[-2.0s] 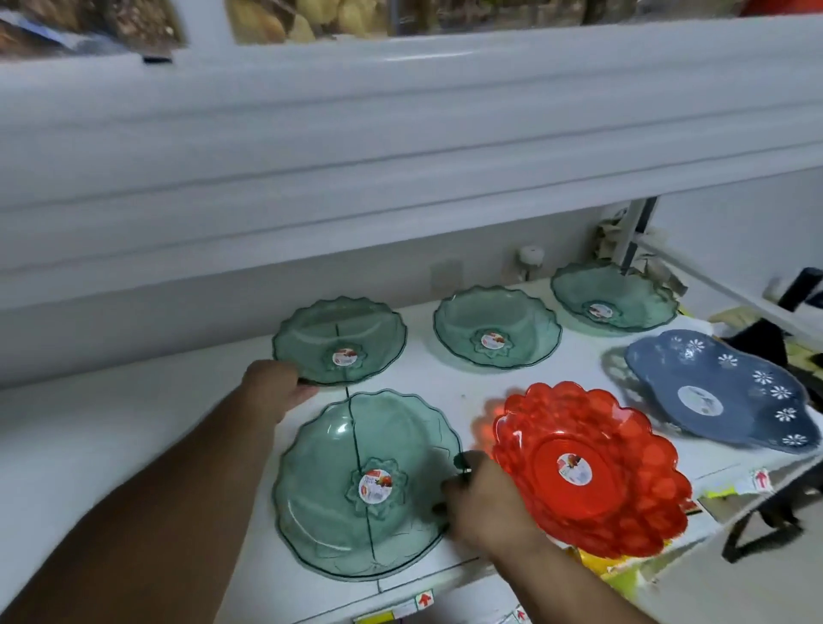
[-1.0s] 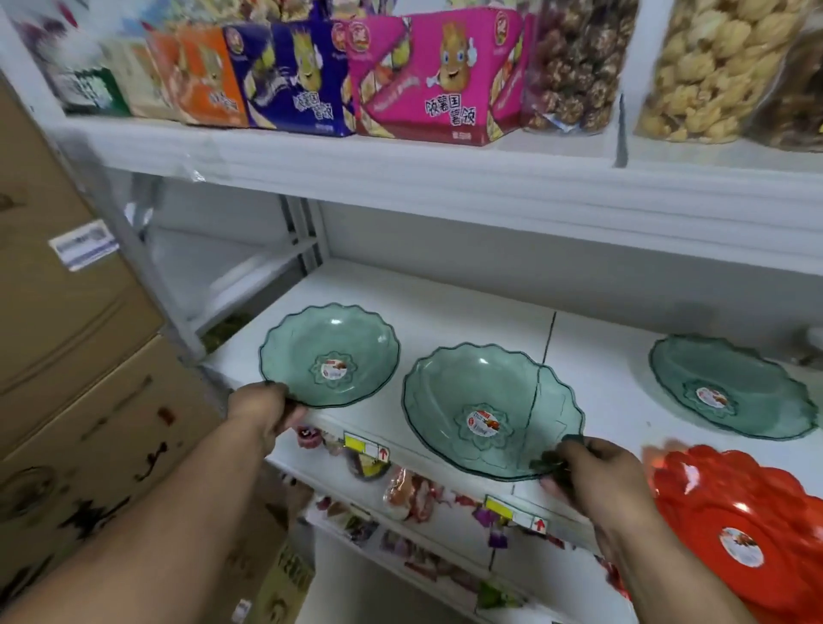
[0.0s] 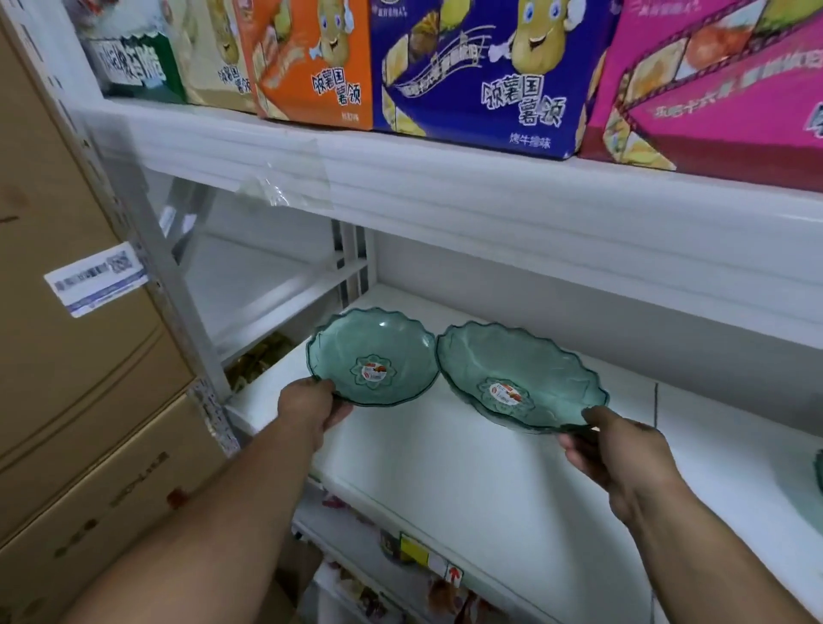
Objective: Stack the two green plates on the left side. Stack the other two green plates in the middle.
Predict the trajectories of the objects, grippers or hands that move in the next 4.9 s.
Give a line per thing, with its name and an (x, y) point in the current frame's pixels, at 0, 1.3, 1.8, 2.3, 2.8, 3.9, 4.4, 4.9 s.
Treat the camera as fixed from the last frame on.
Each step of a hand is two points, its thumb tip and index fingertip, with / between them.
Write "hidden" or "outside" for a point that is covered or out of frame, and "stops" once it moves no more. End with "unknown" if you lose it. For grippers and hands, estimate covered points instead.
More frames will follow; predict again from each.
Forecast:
green scalloped translucent plate: (373, 356) (388, 318) stops
green scalloped translucent plate: (519, 377) (392, 313) stops
left hand: (334, 387)/(339, 384) (352, 348)/(343, 337) (386, 367)/(372, 342) (516, 453)/(497, 402) outside/(685, 536) outside outside outside
right hand: (588, 416)/(577, 423) (413, 323)/(411, 323) (437, 348)/(448, 357) (571, 472)/(597, 428) outside outside outside outside

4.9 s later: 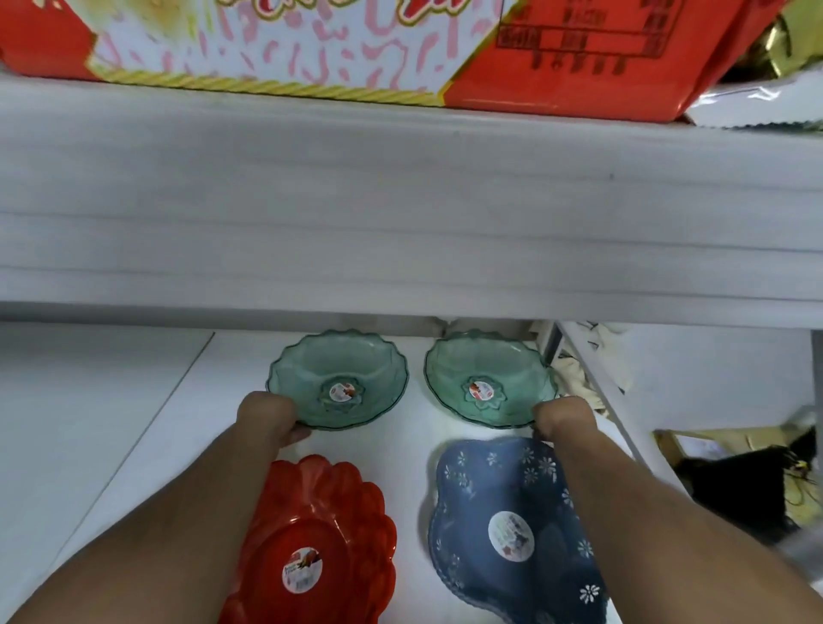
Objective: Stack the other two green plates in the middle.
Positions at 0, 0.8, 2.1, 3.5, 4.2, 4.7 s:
green scalloped translucent plate: (338, 378) (192, 415) outside (3, 364) (13, 360) (13, 360)
green scalloped translucent plate: (490, 378) (441, 378) (2, 498) (104, 353) (3, 339) (12, 348)
left hand: (300, 419)/(301, 410) (103, 506)/(110, 490) outside outside outside outside
right hand: (538, 417)/(532, 415) (496, 418)/(489, 442) outside (94, 394)/(90, 403) outside (20, 356)/(12, 376)

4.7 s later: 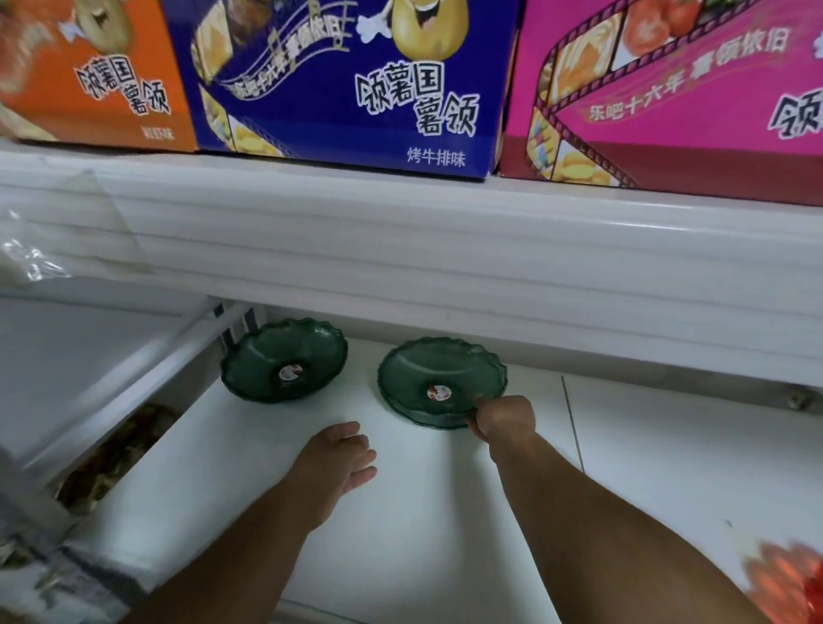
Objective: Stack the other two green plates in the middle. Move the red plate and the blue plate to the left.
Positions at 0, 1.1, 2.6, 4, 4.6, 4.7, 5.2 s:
red flower-shaped plate: (814, 594) (814, 594) (814, 594) outside outside outside outside
blue plate with white flowers: outside outside outside outside outside outside (538, 582)
left hand: (368, 448)/(365, 431) (667, 561)/(617, 488) outside outside outside outside outside
right hand: (483, 391)/(481, 409) (726, 593)/(706, 513) outside outside outside outside outside

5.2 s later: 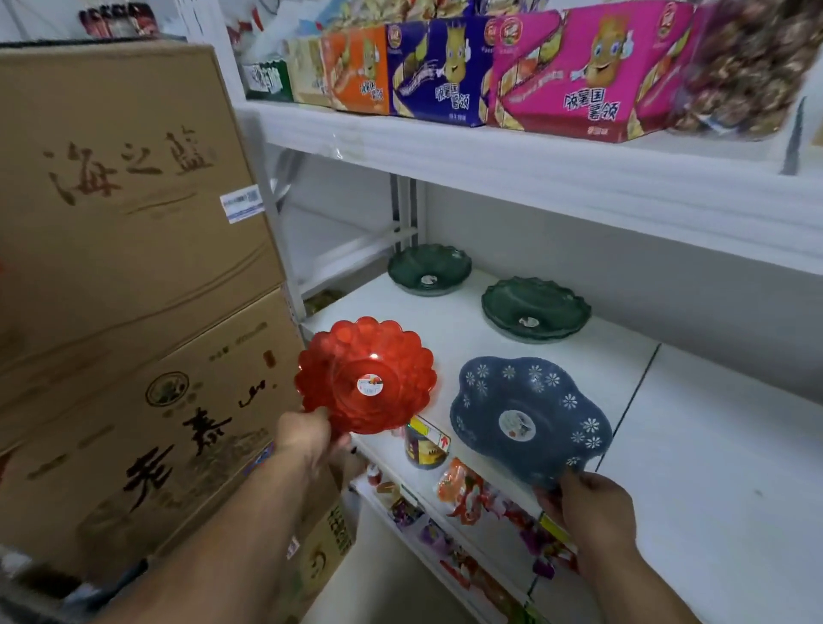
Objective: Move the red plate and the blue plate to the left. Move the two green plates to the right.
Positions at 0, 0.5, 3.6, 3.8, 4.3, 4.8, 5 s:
green scalloped translucent plate: (430, 270) (430, 270) (430, 266) (436, 263) (519, 296) (656, 364) (726, 401)
green scalloped translucent plate: (430, 268) (430, 268) (431, 263) (437, 261) (521, 292) (659, 360) (730, 397)
green scalloped translucent plate: (534, 313) (534, 313) (532, 305) (551, 308) (670, 372) outside outside
green scalloped translucent plate: (536, 308) (536, 308) (536, 301) (553, 305) (676, 368) outside outside
red flower-shaped plate: (365, 376) (362, 328) (370, 294) stops
blue plate with white flowers: (529, 419) (486, 381) (473, 374) stops
left hand: (330, 418)/(334, 417) (331, 359)/(339, 364) (407, 269)/(408, 271) (412, 265)/(413, 264) (485, 306)/(484, 308) (597, 365)/(603, 356) (655, 403)/(663, 393)
right hand: (553, 466)/(544, 493) (503, 421)/(497, 449) (544, 325)/(538, 327) (568, 325)/(562, 330) (696, 420)/(687, 429) outside outside

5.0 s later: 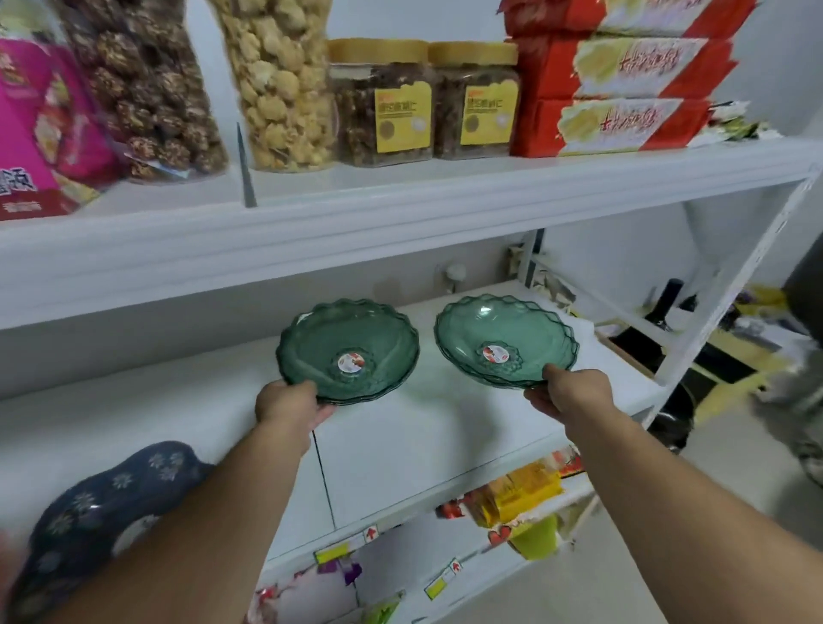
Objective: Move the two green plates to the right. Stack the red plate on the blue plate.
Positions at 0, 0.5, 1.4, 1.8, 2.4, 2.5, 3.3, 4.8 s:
green scalloped translucent plate: (348, 354) (425, 359) (425, 335) (418, 328) (421, 322) stops
green scalloped translucent plate: (348, 350) (425, 355) (425, 332) (417, 326) (420, 319) stops
green scalloped translucent plate: (504, 344) (566, 326) (535, 304) (522, 299) stops
green scalloped translucent plate: (507, 338) (568, 321) (536, 301) (523, 296) stops
left hand: (315, 393)/(314, 381) (431, 387)/(426, 383) (435, 351)/(429, 347) (431, 344)/(426, 343) (436, 343)/(406, 347) (445, 353)/(412, 347) (488, 540)/(431, 533) outside
right hand: (546, 370)/(544, 384) (616, 342)/(617, 350) (572, 313)/(572, 316) (554, 310)/(553, 316) (559, 317)/(565, 326) (560, 323)/(567, 335) (530, 472)/(490, 428) outside/(31, 605)

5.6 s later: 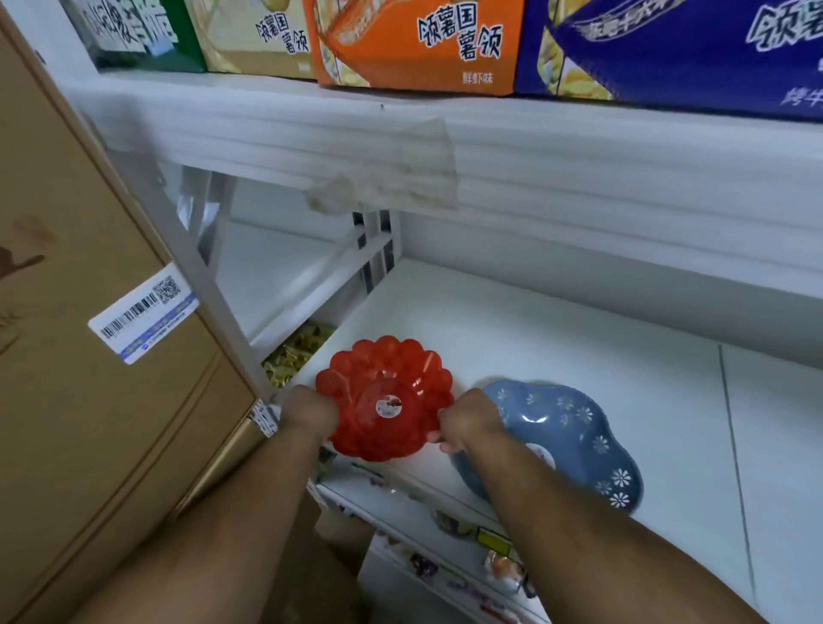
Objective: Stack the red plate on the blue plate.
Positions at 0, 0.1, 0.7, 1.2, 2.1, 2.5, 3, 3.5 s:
red flower-shaped plate: (385, 398) (383, 395) (471, 378) (543, 447) (665, 490) outside outside outside
blue plate with white flowers: (556, 445) (556, 445) (556, 445) (556, 445) (632, 538) outside outside outside
left hand: (326, 405)/(318, 407) (320, 403)/(317, 402) (401, 377)/(400, 365) (470, 442)/(481, 448) (569, 487)/(587, 482) outside outside outside
right hand: (444, 419)/(439, 427) (447, 418)/(439, 426) (555, 417)/(539, 430) (635, 493)/(625, 512) (821, 567)/(792, 563) outside outside outside

